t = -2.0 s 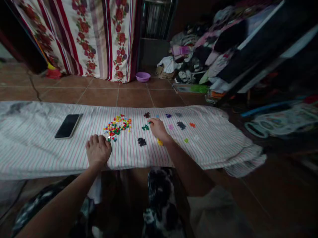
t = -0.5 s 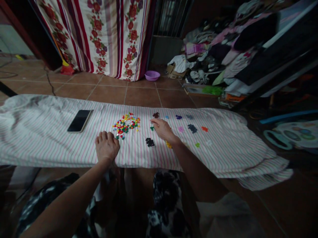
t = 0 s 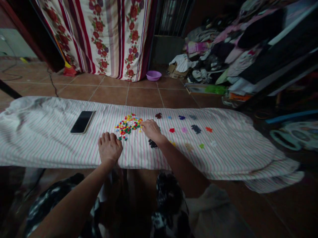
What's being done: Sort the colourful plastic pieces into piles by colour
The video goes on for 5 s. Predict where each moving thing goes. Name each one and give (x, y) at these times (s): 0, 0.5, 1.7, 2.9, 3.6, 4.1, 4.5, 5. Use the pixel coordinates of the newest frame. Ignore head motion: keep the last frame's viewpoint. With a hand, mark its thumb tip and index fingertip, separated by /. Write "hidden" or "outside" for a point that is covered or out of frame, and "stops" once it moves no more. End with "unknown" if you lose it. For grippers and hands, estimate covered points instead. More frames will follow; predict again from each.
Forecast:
small yellow plastic piece: hidden (143, 125) (182, 133) (170, 141) hidden hidden hidden hidden
small yellow plastic piece: hidden hidden hidden hidden hidden (140, 129) (146, 128) (171, 140)
right hand: (143, 127)/(140, 127) (143, 126)/(141, 126) (184, 136)/(183, 134) (176, 147)/(169, 141) (166, 135)/(162, 135) (140, 131)/(139, 131) (148, 130)/(144, 130) (174, 140)/(169, 140)

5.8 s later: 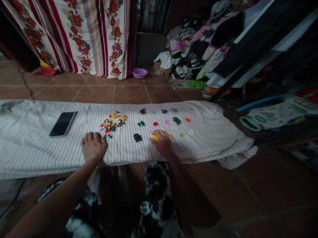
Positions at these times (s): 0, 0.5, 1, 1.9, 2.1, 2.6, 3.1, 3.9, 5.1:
right hand: (152, 137)/(152, 134) (151, 138)/(152, 134) (152, 137)/(150, 136) (152, 137)/(150, 135) (152, 137)/(150, 135) (154, 135)/(153, 130) (140, 121)/(136, 120) (128, 117)/(126, 118) (134, 118)/(132, 118)

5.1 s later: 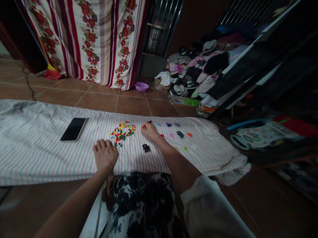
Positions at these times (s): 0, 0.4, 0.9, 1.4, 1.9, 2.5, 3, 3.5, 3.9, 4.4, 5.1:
small yellow plastic piece: (143, 127) (157, 129) (163, 144) (162, 146) hidden hidden hidden hidden hidden hidden hidden
small orange plastic piece: hidden hidden hidden (135, 127) (135, 127) (135, 127) (135, 126) (135, 125) (153, 124) (173, 131) (196, 137)
right hand: (143, 129)/(141, 129) (158, 132)/(155, 131) (165, 145)/(161, 144) (167, 147)/(161, 146) (168, 149)/(161, 144) (150, 133)/(145, 132) (137, 128)/(133, 128) (137, 126)/(134, 126) (154, 125)/(150, 124) (173, 132)/(171, 130) (197, 141)/(193, 137)

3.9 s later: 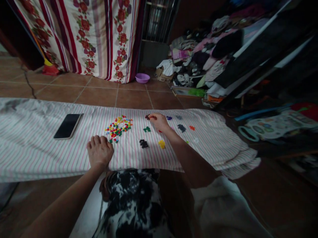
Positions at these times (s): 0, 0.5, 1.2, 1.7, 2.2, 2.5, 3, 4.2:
small orange plastic piece: (151, 118) (173, 124) (199, 130) (194, 129) (193, 130) hidden hidden hidden
right hand: (152, 119)/(147, 118) (173, 125)/(170, 123) (199, 134)/(195, 130) (196, 132)/(194, 125) (199, 135)/(194, 132) (197, 136)/(190, 132) (193, 133)/(187, 129) (133, 124)/(130, 123)

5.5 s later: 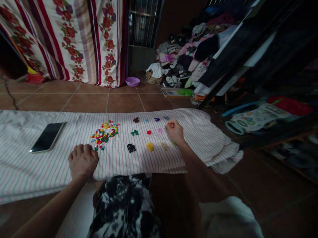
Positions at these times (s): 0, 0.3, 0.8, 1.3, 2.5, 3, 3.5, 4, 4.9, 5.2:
small orange plastic piece: (171, 125) (182, 128) (181, 128) (180, 128) hidden hidden hidden hidden hidden hidden
small green plastic piece: hidden hidden hidden hidden hidden hidden hidden (117, 131) (134, 132) (135, 133)
right hand: (168, 125)/(168, 124) (184, 131)/(183, 130) (183, 131)/(180, 129) (182, 133)/(177, 131) (120, 133)/(115, 133) (120, 132)/(116, 132) (119, 132)/(116, 133) (119, 133)/(115, 132) (137, 134)/(134, 134) (138, 135)/(134, 134)

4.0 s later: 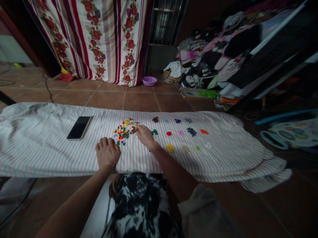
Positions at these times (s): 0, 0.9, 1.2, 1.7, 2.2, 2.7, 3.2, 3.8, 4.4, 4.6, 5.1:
small green plastic piece: (137, 129) (154, 132) (154, 132) (154, 132) hidden hidden hidden hidden hidden hidden hidden
right hand: (139, 131)/(135, 130) (157, 134)/(153, 133) (157, 136)/(154, 133) (155, 135)/(151, 135) (139, 131)/(134, 129) stops

